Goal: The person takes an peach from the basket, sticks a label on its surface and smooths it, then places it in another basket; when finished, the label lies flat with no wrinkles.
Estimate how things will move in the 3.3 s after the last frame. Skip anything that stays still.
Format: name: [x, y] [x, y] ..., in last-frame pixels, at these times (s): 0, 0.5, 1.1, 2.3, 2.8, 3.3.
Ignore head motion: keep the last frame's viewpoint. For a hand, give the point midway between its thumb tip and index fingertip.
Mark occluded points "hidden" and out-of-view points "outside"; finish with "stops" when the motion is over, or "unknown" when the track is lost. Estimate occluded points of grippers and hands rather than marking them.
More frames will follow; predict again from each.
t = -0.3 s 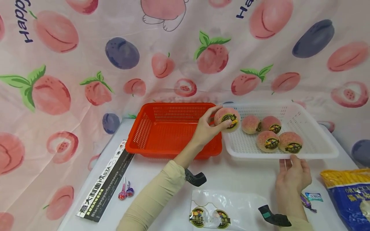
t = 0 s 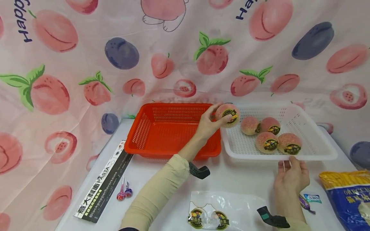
pink peach with a black and yellow label: [228, 116] [240, 118] [248, 126] [247, 138] [247, 138] hidden
left hand: [228, 110] [241, 112] [249, 120] [250, 131] [254, 132] unknown

